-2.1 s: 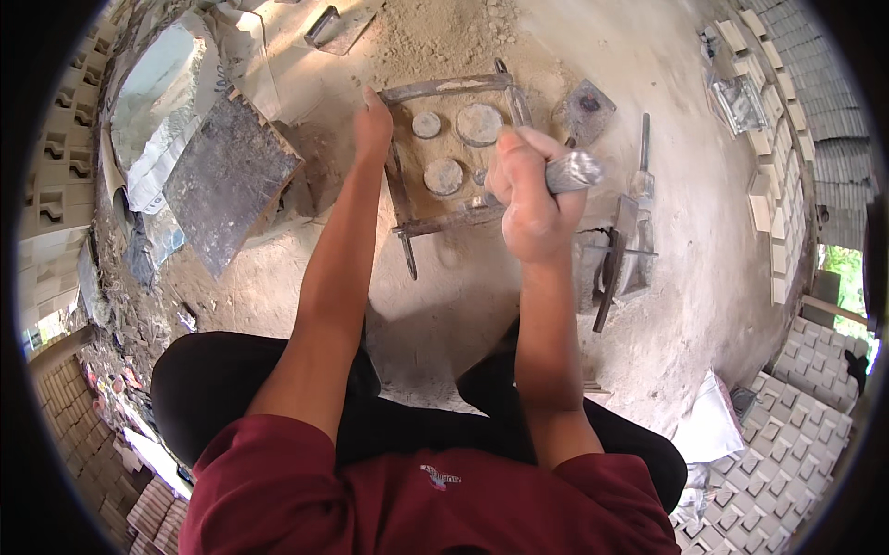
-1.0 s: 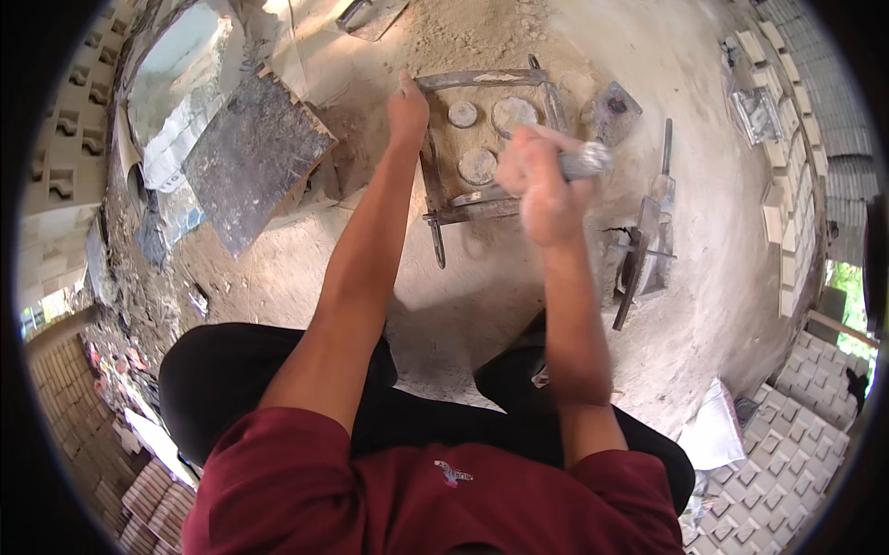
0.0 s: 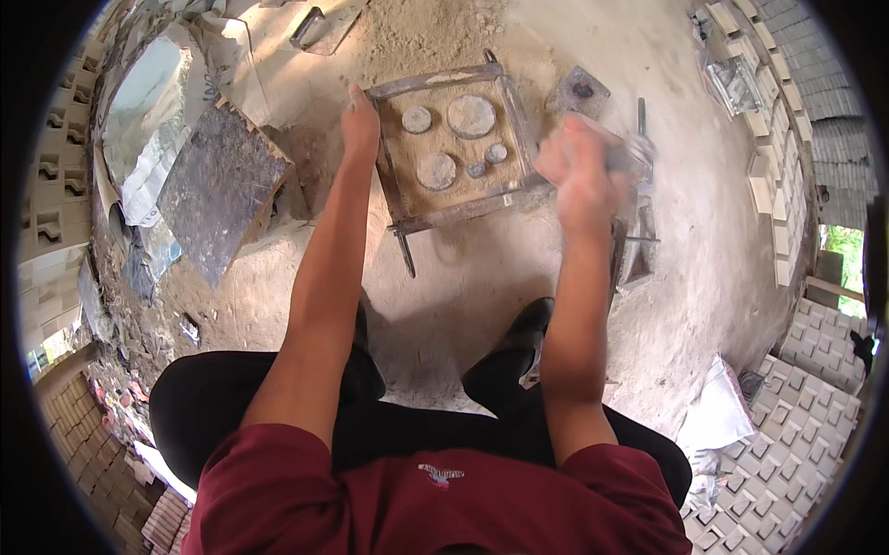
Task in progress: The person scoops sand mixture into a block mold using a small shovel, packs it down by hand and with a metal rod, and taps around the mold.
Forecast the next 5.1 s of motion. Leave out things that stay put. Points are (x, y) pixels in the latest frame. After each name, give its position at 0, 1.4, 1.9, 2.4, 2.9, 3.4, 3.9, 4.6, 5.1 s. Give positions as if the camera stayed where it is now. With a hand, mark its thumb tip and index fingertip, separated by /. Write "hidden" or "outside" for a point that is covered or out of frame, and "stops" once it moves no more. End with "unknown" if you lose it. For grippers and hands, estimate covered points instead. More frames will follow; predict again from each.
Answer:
metal tamping rod with a square foot: (583, 168) (532, 137) (500, 90) (488, 65) (540, 106) (585, 159) (606, 172) (519, 103) (519, 124)
right hand: (571, 115)/(570, 159) (556, 71)/(528, 121) (509, 19)/(492, 85) outside/(483, 51) (547, 40)/(550, 94) (610, 96)/(596, 146) (594, 145)/(607, 177) (506, 45)/(501, 95) (518, 68)/(502, 124)

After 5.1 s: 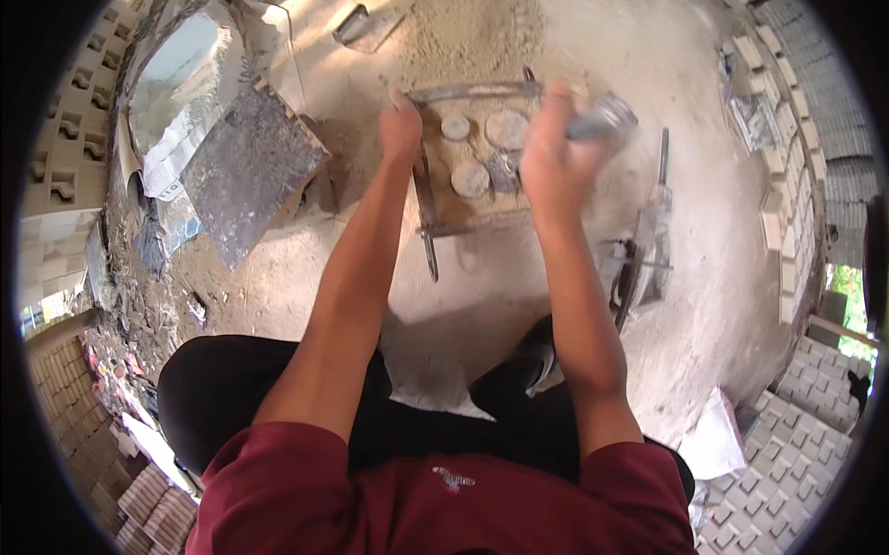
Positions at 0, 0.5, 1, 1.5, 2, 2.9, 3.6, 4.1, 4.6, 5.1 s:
metal tamping rod with a square foot: (556, 143) (557, 156) (513, 172) (513, 150) (495, 86) (448, 67) (470, 61) (423, 62) (416, 85) (420, 129)
left hand: (393, 95)/(399, 117) (398, 88)/(407, 108) (394, 86)/(402, 110) (397, 92)/(409, 112) (390, 91)/(402, 106) (394, 98)/(413, 116) (401, 94)/(421, 111) (446, 63)/(449, 67) (451, 57)/(435, 95) (455, 101)/(447, 142)
right hand: (559, 90)/(540, 141) (558, 102)/(546, 158) (494, 146)/(503, 175) (525, 62)/(507, 116) outside/(488, 67) (446, 1)/(442, 50) outside/(470, 47) outside (553, 62)/(557, 74) (507, 63)/(522, 72)

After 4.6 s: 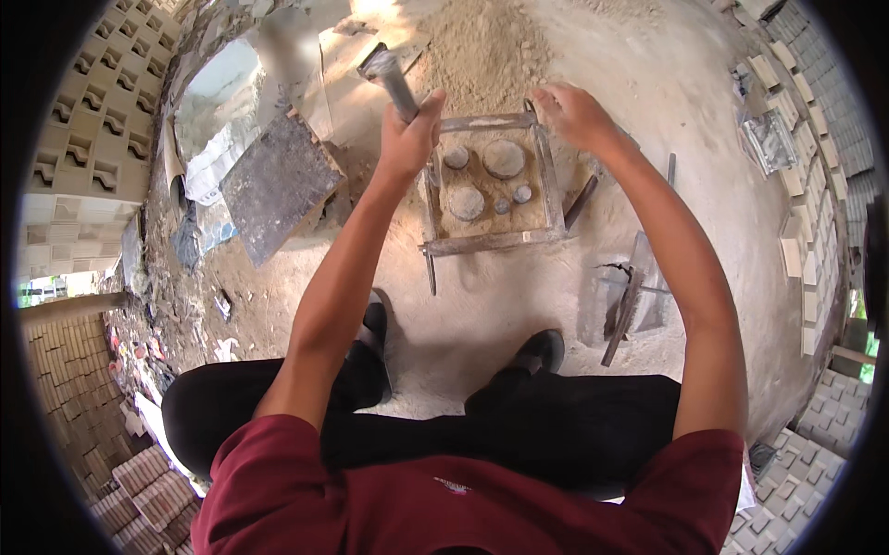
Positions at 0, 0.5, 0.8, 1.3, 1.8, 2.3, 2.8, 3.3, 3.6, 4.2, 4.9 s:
metal tamping rod with a square foot: (410, 118) (412, 156) (422, 176) (411, 167) (401, 129) (405, 106) (421, 101) (407, 123) (446, 127) (456, 150) (451, 196)
left hand: (439, 93)/(426, 127) (441, 131)/(435, 167) (445, 149)/(439, 187) (432, 139)/(424, 175) (428, 103)/(417, 134) (428, 74)/(420, 108) (441, 84)/(432, 114) (432, 103)/(429, 134) (455, 152)/(452, 148) (407, 139)/(422, 148) (407, 139)/(429, 160)
right hand: (536, 92)/(548, 102) (499, 96)/(518, 103) (504, 108)/(524, 114) (510, 121)/(529, 127) (502, 123)/(522, 126) (506, 124)/(524, 124) (506, 133)/(521, 133) (483, 131)/(494, 129) (421, 84)/(416, 98) (452, 78)/(474, 125) (445, 150)/(461, 199)

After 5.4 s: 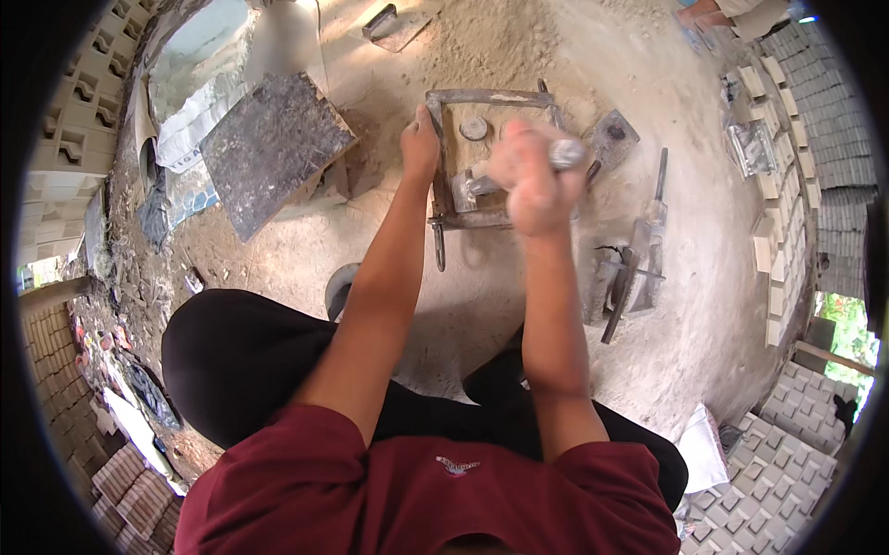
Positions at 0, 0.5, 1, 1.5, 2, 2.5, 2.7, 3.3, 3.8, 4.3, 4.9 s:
metal tamping rod with a square foot: (511, 175) (506, 177) (499, 149) (476, 101) (492, 83) (473, 57) (490, 82) (509, 112) (524, 178) (533, 184) (537, 185)
right hand: (509, 126)/(517, 176) (507, 123)/(515, 173) (494, 99)/(502, 143) (447, 69)/(456, 106) (478, 49)/(484, 85) (455, 32)/(459, 63) (466, 49)/(471, 80) (488, 84)/(489, 122) (499, 161)/(512, 191) (516, 174)/(532, 192) (496, 154)/(503, 189)

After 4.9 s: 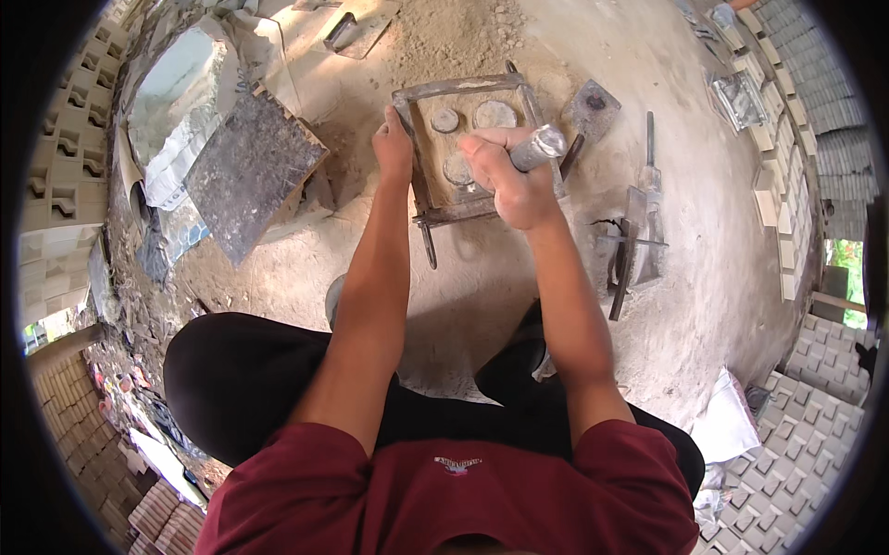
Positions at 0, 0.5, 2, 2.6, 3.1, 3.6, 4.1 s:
metal tamping rod with a square foot: (508, 166) (494, 190) (553, 116) (497, 101) (480, 105) (463, 107) (513, 106)
left hand: (389, 106)/(411, 127) (393, 106)/(414, 128) (388, 107)/(408, 125) (388, 108)/(406, 130) (390, 106)/(411, 131) (390, 109)/(406, 134) (456, 117)/(432, 94)
right hand: (460, 142)/(474, 176) (447, 174)/(473, 202) (566, 56)/(549, 103) (493, 44)/(501, 100) (452, 89)/(473, 120) (424, 105)/(458, 120) (490, 76)/(496, 107)

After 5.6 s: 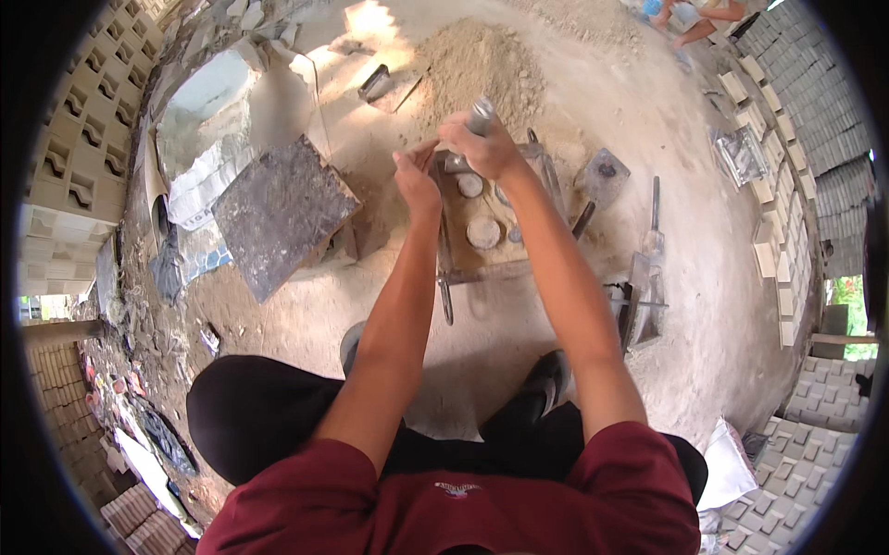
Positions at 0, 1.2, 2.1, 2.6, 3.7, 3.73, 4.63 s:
metal tamping rod with a square foot: (468, 137) (560, 130) (497, 127) (479, 122) (465, 111) (468, 108) (484, 126)
left hand: (393, 154)/(430, 142) (440, 146)/(454, 158) (373, 155)/(412, 138) (386, 161)/(414, 143) (499, 93)/(479, 121) (507, 94)/(487, 122) (499, 93)/(493, 129)
right hand: (439, 117)/(462, 140) (539, 106)/(559, 128) (474, 105)/(487, 131) (459, 103)/(476, 126) (603, 169)/(625, 162) (606, 168)/(628, 164) (562, 149)/(577, 142)

